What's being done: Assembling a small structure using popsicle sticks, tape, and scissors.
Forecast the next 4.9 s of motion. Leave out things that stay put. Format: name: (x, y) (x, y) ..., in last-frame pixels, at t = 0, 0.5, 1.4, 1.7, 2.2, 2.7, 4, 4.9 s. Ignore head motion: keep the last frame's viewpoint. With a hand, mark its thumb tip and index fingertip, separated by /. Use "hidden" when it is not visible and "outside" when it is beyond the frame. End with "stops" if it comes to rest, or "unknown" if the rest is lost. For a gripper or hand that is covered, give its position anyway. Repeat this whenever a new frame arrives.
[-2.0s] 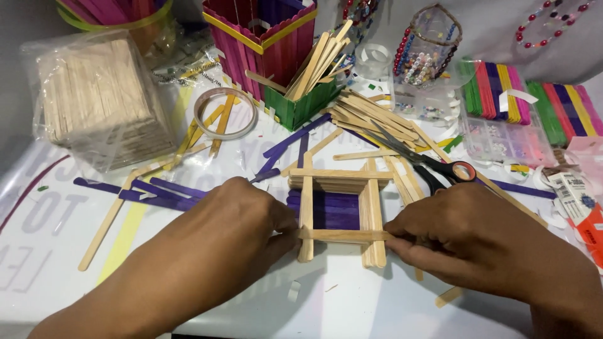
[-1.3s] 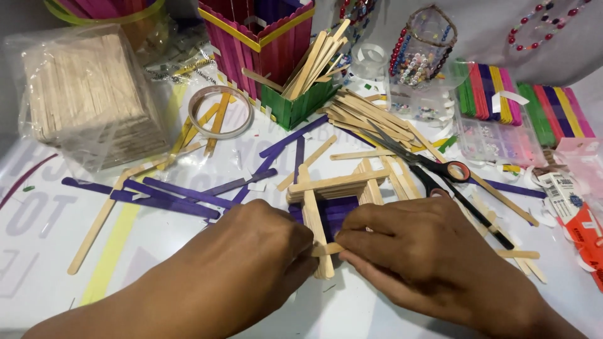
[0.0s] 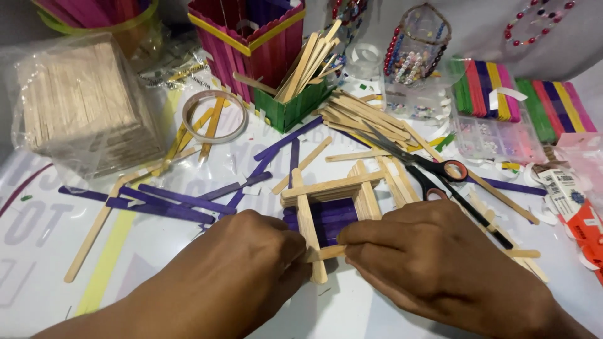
square popsicle stick structure with purple base: (334, 218) (338, 218) (351, 231) (331, 242) (333, 246) (334, 246) (344, 234) (344, 234)
plain wooden popsicle stick: (337, 250) (351, 243) (303, 247) stops
plain wooden popsicle stick: hidden hidden hidden hidden hidden (407, 189) (355, 199) (402, 149)
purple popsicle stick: (288, 139) (288, 139) (288, 139) (290, 145) (299, 150) stops
left hand: (307, 265)/(275, 278) (305, 268)/(278, 268) (298, 261)/(259, 252) (281, 216)/(273, 227) (278, 217)/(269, 226) (279, 212)/(279, 220) (303, 207)/(309, 181) (334, 226)/(334, 168)
right hand: (352, 258)/(342, 240) (411, 234)/(409, 211) (418, 200)/(404, 181) (419, 233)/(397, 232) (385, 201)/(374, 182) (417, 210)/(443, 217) (393, 219)/(391, 193) (440, 148)/(447, 146)

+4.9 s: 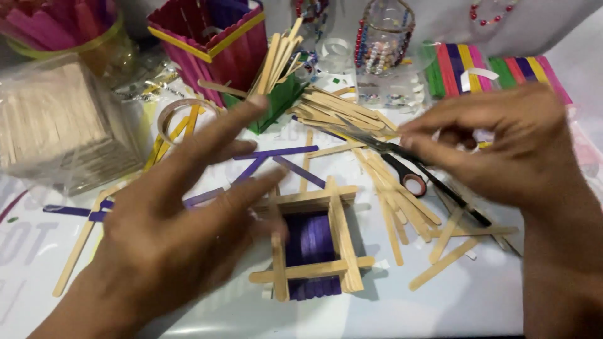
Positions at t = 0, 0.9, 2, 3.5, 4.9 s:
plain wooden popsicle stick: (363, 142) (343, 138) (314, 172) (303, 188) (311, 190)
left hand: (291, 223)/(289, 167) (379, 290)/(423, 258) (272, 192)/(267, 189) (263, 204)/(237, 222) (272, 202)/(241, 218)
right hand: (398, 139)/(404, 136) (389, 142)/(397, 133) (365, 176)/(361, 155) (347, 188)/(347, 181) (356, 195)/(347, 185)

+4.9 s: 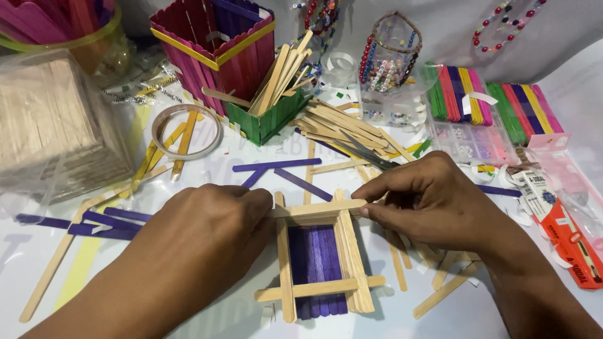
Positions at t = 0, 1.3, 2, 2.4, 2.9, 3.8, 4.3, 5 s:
plain wooden popsicle stick: hidden hidden hidden hidden hidden (386, 194) (398, 186) (335, 277)
left hand: (274, 220)/(240, 235) (268, 221)/(235, 236) (250, 224)/(283, 230) (255, 231)/(276, 225) (260, 212)/(269, 195) (279, 206)/(266, 194) (284, 209)/(274, 197) (292, 291)/(258, 312)
right hand: (362, 215)/(353, 204) (358, 213)/(353, 201) (353, 217)/(342, 208) (354, 216)/(343, 212) (401, 213)/(410, 219) (387, 219)/(409, 220) (432, 208)/(437, 213) (385, 279)/(383, 274)

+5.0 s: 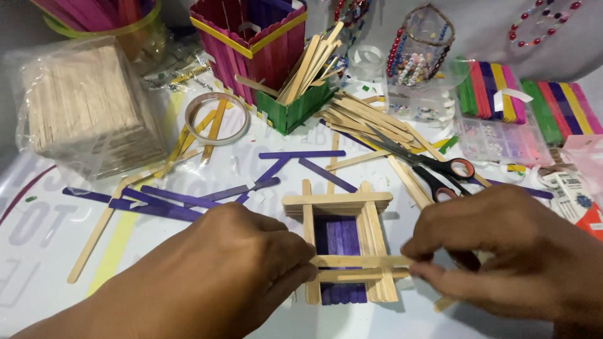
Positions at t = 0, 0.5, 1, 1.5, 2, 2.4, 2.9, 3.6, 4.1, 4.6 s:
plain wooden popsicle stick: (360, 262) (352, 275) stops
left hand: (317, 272)/(284, 290) (302, 285)/(261, 292) (287, 289)/(264, 294) (284, 286)/(255, 292) (294, 282)/(266, 288) (300, 279)/(275, 288) (314, 290)/(287, 293) (316, 289)/(306, 294) (317, 291)/(293, 299) (316, 287)/(283, 299)
right hand: (410, 267)/(408, 263) (402, 279)/(401, 278) (398, 278)/(403, 278) (418, 282)/(402, 259) (400, 278)/(404, 281) (400, 281)/(398, 276) (374, 295)/(371, 249) (388, 276)/(385, 236) (361, 285)/(368, 268) (358, 280)/(360, 251)

